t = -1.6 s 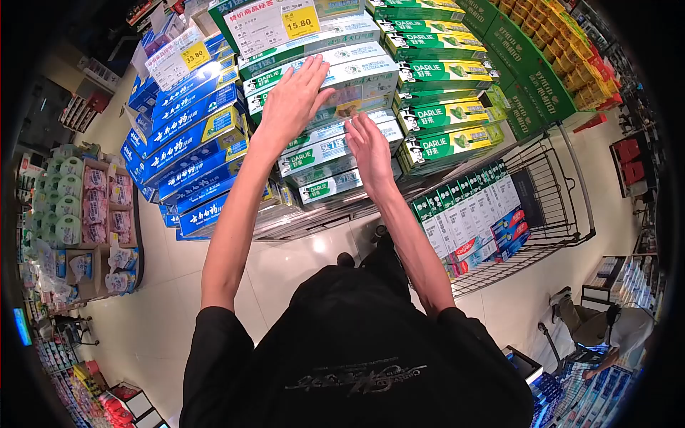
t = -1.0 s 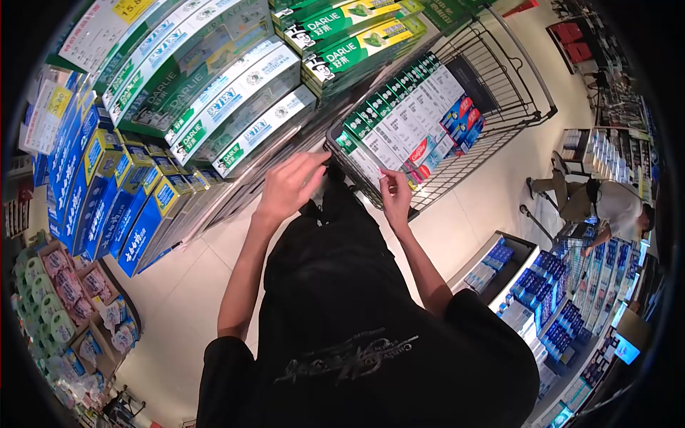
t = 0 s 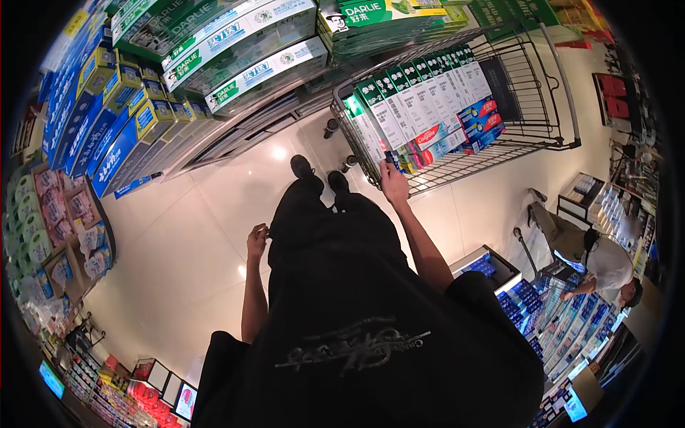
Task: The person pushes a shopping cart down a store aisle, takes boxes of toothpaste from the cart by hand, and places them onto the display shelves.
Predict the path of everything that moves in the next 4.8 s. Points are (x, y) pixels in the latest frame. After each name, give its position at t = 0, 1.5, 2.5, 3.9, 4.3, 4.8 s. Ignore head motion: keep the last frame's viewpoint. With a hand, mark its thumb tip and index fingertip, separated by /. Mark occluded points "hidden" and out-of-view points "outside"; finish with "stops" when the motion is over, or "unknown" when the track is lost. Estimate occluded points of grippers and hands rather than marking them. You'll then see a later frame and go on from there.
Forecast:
metal shopping cart: (449, 109) (490, 153) (460, 211) (484, 134) (466, 143) (427, 187)
left hand: (265, 226)/(265, 223) (286, 281)/(283, 277) (296, 316)/(295, 312) (265, 250)/(263, 244) (259, 264)/(257, 260) (254, 306)/(254, 302)
right hand: (383, 162)/(386, 171) (370, 181)/(389, 159) (372, 213)/(387, 189) (368, 180)/(375, 180) (368, 183)/(375, 180) (367, 187)/(375, 183)

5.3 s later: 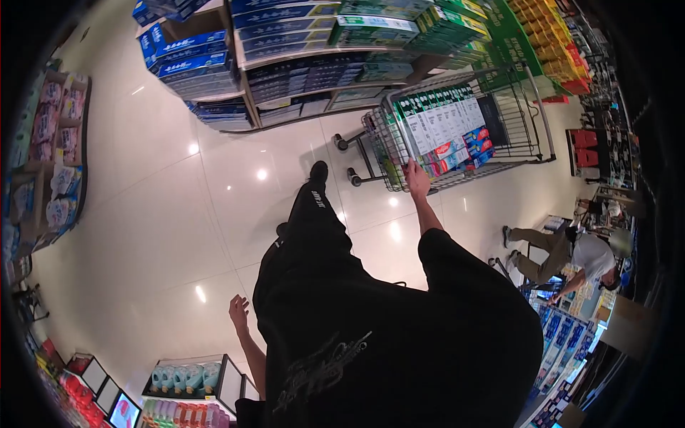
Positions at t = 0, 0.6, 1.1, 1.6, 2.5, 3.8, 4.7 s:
metal shopping cart: (460, 131) (440, 123) (441, 117) (440, 97) (335, 38) (174, 25) (145, 16)
left hand: (238, 296)/(238, 294) (186, 266)/(187, 266) (146, 236)/(149, 238) (143, 151)/(145, 151) (82, 213)/(88, 218) (61, 158)/(65, 161) (75, 74)/(76, 78)
right hand: (410, 159)/(409, 169) (393, 142)/(401, 154) (391, 143)/(399, 160) (383, 126)/(397, 147) (230, 65)/(244, 96) (150, 32)/(154, 33) (145, 14)/(147, 16)

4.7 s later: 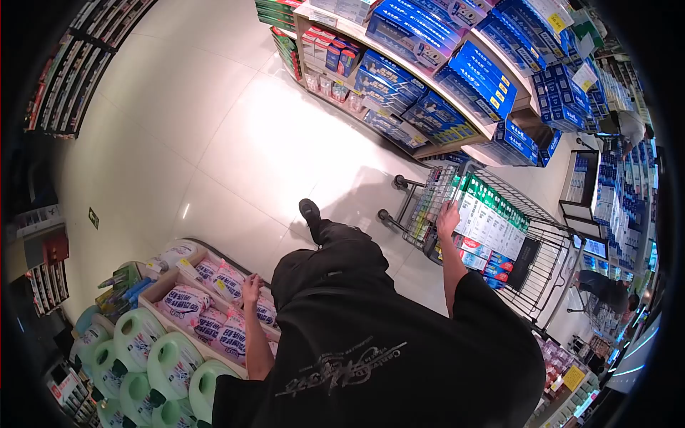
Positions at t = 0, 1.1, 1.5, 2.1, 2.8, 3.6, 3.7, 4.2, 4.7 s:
metal shopping cart: (492, 235) (467, 153) (499, 119) (521, 113) stops
white and blue Colgate toothpaste box: (473, 261) (473, 261) (473, 261) (473, 261) (441, 246) (445, 249) (452, 245) (414, 85) (332, 40)
left hand: (256, 273)/(257, 272) (202, 139)/(201, 143) (242, 96)/(242, 100) (258, 56)/(257, 62) (271, 54)/(269, 61) (279, 52)/(281, 57) (286, 44)/(288, 50) outside outside
right hand: (446, 201)/(449, 203) (405, 142)/(411, 150) (404, 122)/(411, 131) (382, 105)/(389, 110) (457, 190)/(445, 208) (475, 203)/(462, 222) (491, 187)/(475, 196) outside outside

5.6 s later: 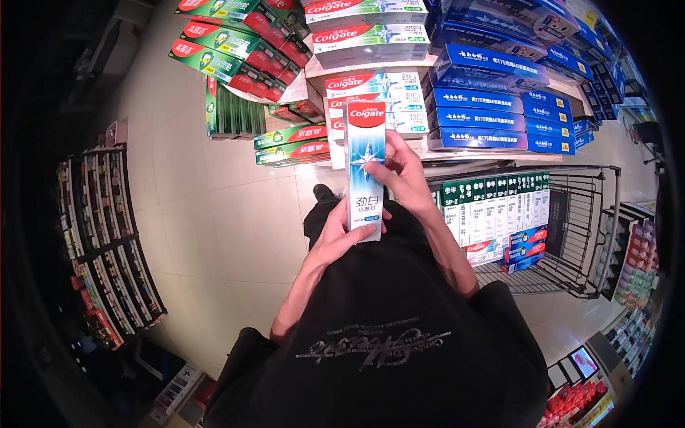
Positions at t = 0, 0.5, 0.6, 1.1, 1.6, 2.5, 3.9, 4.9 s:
white and blue Colgate toothpaste box: (365, 171) (379, 152) (381, 156) (354, 193) (364, 165) (353, 187) (371, 102) (378, 101)
left hand: (374, 228)/(376, 196) (369, 221)/(362, 178) (347, 200)/(338, 171) (295, 174)/(292, 158) (321, 188)/(293, 154) (357, 180)/(336, 145) (354, 107)/(323, 87) (345, 141)/(316, 107)
right hand: (365, 166)/(370, 131) (385, 179)/(372, 167) (401, 178)/(373, 177) (430, 174)/(388, 178) (426, 158)/(416, 137) (393, 154)/(383, 131) (404, 110)/(426, 84) (395, 113)/(428, 89)

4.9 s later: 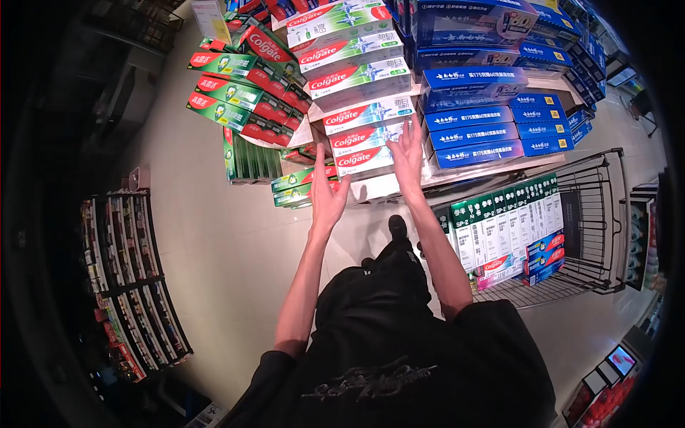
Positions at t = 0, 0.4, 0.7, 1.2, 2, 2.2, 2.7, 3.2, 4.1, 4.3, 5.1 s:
white and blue Colgate toothpaste box: (501, 263) (501, 263) (501, 263) (501, 263) (505, 261) (505, 264) (519, 273) (489, 225) (371, 229) (377, 233) (354, 245)
left hand: (347, 175)/(318, 148) (301, 317)/(306, 315) (310, 318)/(312, 315) (321, 273)/(321, 264) (315, 257)/(314, 252) (316, 251)/(316, 246) (328, 236)/(328, 228) (390, 214)/(394, 196) (328, 256)/(318, 225) (366, 282)/(357, 243) (291, 222)/(293, 208)
right hand: (389, 144)/(416, 116) (431, 259)/(433, 247) (449, 303)/(453, 296) (474, 281)/(486, 281) (481, 259)/(489, 271) (482, 260)/(492, 274) (520, 285)/(513, 281) (495, 275)/(500, 246) (422, 232)/(430, 182) (393, 230)/(410, 182) (398, 253)/(389, 230)

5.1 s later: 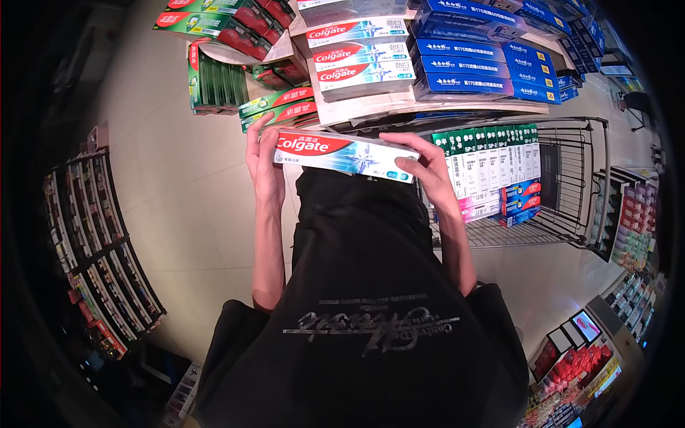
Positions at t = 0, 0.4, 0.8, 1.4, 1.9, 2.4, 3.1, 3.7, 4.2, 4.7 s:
white and blue Colgate toothpaste box: (346, 154) (356, 134) (366, 128) (370, 104) (362, 53) (363, 48) stops
left hand: (272, 129)/(273, 115) (279, 137)/(287, 128) (288, 127)/(288, 128) (317, 120)/(307, 108) (341, 74)/(312, 53) (343, 73)/(311, 49) (331, 74)/(312, 50) (277, 204)/(275, 199) (308, 171)/(305, 163) (263, 246)/(262, 243)
right hand: (396, 164)/(385, 138) (419, 131)/(418, 103) (435, 132)/(432, 105) (421, 120)/(426, 103) (392, 66)/(416, 49) (391, 55)/(413, 40) (395, 56)/(423, 41) (421, 197)/(433, 183) (422, 195)/(426, 191) (416, 194)/(423, 196)

